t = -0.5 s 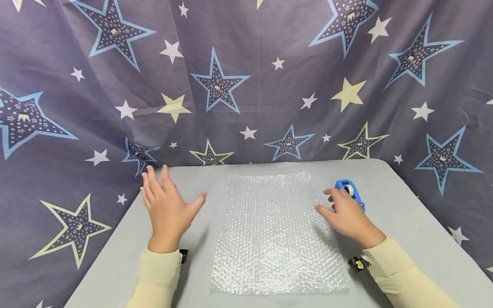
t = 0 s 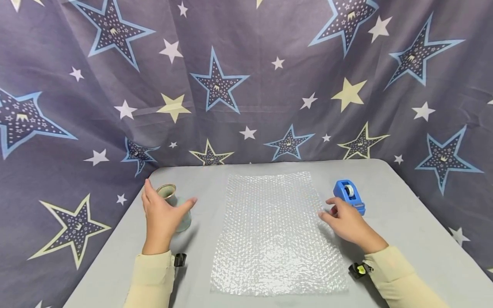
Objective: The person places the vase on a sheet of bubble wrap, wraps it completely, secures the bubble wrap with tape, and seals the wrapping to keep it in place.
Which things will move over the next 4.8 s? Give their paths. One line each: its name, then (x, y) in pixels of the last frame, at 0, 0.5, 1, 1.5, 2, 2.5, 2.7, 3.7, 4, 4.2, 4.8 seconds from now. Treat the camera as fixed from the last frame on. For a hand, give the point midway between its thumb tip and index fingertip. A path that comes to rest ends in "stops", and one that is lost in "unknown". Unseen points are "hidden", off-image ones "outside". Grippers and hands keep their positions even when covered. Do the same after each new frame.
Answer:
pale green ceramic vase: (176, 210) (176, 210) (174, 209) (174, 208) (175, 208) (185, 196) (193, 183) (236, 187) (247, 196) (254, 201) (267, 211)
left hand: (166, 188) (164, 195) (169, 206) (171, 206) (172, 206) (182, 196) (190, 185) (231, 190) (239, 198) (245, 203) (253, 213)

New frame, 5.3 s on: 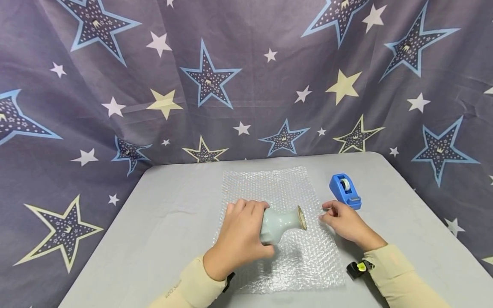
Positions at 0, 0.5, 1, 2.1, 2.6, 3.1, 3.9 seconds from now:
pale green ceramic vase: (277, 223) (288, 241) (292, 253) (293, 260) stops
left hand: (263, 225) (273, 242) (276, 252) (277, 266) (274, 265) (275, 268) (273, 257)

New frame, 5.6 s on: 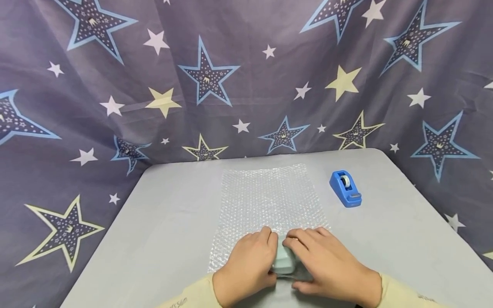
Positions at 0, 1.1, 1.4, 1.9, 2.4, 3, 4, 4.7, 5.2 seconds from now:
pale green ceramic vase: (290, 258) (285, 243) (285, 242) (286, 242) (286, 239) (285, 238) (282, 232) stops
clear bubble wrap sheet: (270, 219) (269, 210) (269, 209) (269, 209) (269, 208) (270, 208) stops
left hand: (265, 257) (265, 243) (265, 241) (269, 248) (266, 240) (267, 240) (264, 235) stops
right hand: (282, 262) (280, 246) (279, 242) (278, 241) (279, 238) (277, 241) (275, 234) stops

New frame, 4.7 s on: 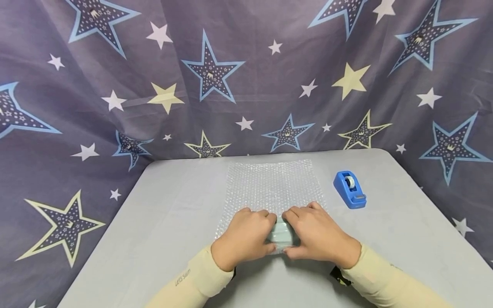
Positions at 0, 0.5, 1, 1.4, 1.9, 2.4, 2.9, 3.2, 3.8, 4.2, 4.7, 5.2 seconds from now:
left hand: (266, 234) (267, 237) (269, 239) (268, 235) (269, 229) (270, 226) (269, 226) (269, 225) (269, 223) (269, 220) stops

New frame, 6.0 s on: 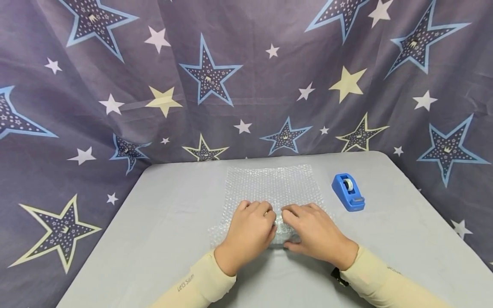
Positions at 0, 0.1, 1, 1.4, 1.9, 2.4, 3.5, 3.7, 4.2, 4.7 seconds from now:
left hand: (266, 222) (266, 222) (266, 232) (263, 228) (263, 227) (263, 229) (264, 235) stops

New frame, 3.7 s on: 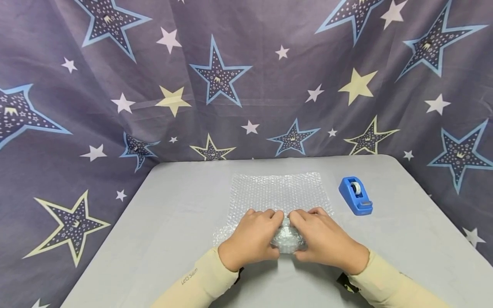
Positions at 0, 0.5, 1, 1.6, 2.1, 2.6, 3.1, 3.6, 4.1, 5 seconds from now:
right hand: (288, 239) (288, 237) (288, 237) (287, 235) (288, 234) (286, 233) (286, 231) (287, 230) (287, 229) (291, 235)

